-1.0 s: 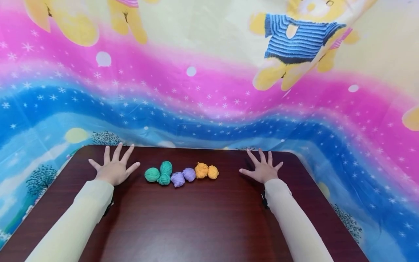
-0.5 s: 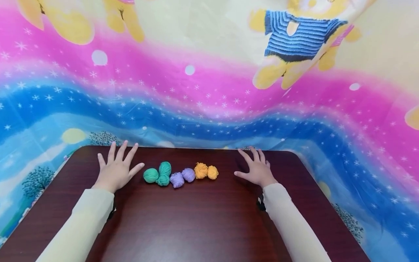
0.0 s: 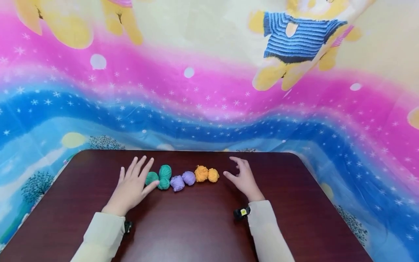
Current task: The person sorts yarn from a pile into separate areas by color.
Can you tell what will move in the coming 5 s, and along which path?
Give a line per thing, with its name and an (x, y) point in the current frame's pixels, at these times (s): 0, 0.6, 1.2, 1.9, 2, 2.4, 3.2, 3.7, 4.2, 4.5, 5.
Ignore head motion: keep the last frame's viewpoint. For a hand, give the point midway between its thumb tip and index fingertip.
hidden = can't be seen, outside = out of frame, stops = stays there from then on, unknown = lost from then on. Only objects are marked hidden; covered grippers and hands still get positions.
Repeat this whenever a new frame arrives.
small orange yarn ball: (213, 175) (213, 175) (213, 174) (214, 175) (214, 175) (214, 175) (211, 170) (198, 175) (187, 182) (180, 189) (172, 199)
left hand: (156, 171) (159, 181) unknown
right hand: (229, 166) (218, 169) (214, 173) (216, 173) (215, 174) (215, 175) (212, 170) (198, 177) (186, 183) (179, 191) (172, 201)

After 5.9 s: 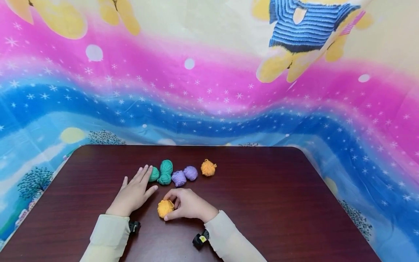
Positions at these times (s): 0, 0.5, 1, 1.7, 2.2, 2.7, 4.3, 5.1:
right hand: (165, 211) (163, 211) (167, 206) (192, 175) (211, 161) (213, 165) (211, 166) (212, 168)

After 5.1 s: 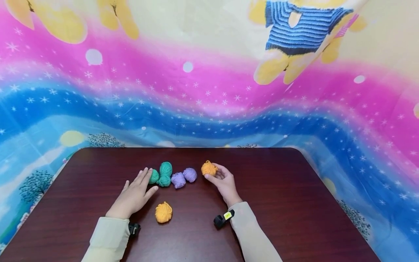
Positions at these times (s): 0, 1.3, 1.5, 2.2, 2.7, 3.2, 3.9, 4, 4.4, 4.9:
large orange yarn ball: (209, 170) (197, 189) (192, 193) (183, 202) (180, 208) (176, 214) stops
right hand: (211, 169) (198, 188) (192, 193) (183, 203) (179, 209) (176, 213) (179, 207) (181, 204) (194, 190) (198, 176)

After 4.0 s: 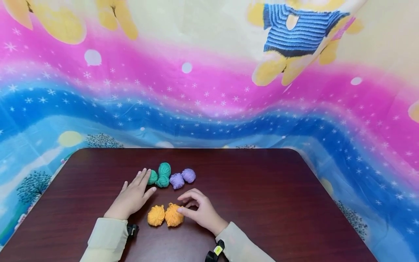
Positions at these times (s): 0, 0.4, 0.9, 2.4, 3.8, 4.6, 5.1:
round purple yarn ball: (189, 175) (189, 175) (189, 175) (188, 175) (193, 172) (211, 160) (223, 157)
right hand: (180, 205) (192, 191) (197, 177) (191, 175) (195, 171) (212, 159) (225, 157)

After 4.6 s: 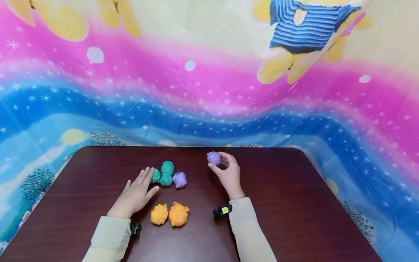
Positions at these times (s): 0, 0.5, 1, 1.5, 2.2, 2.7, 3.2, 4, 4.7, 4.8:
round purple yarn ball: (214, 159) (226, 156) (237, 157) (244, 160) (249, 166) stops
right hand: (215, 159) (228, 156) (240, 157) (247, 160) (253, 166) (254, 167) (254, 167) (247, 156) (216, 157) (211, 159)

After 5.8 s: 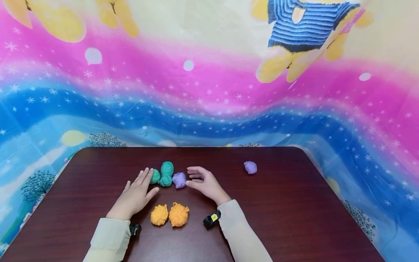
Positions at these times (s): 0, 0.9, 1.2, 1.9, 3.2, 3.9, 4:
loose purple yarn ball: (179, 180) (179, 179) (179, 179) (179, 181) (183, 178) (198, 167) (199, 167)
right hand: (188, 176) (182, 179) (182, 180) (181, 181) (186, 177) (201, 167) (203, 166)

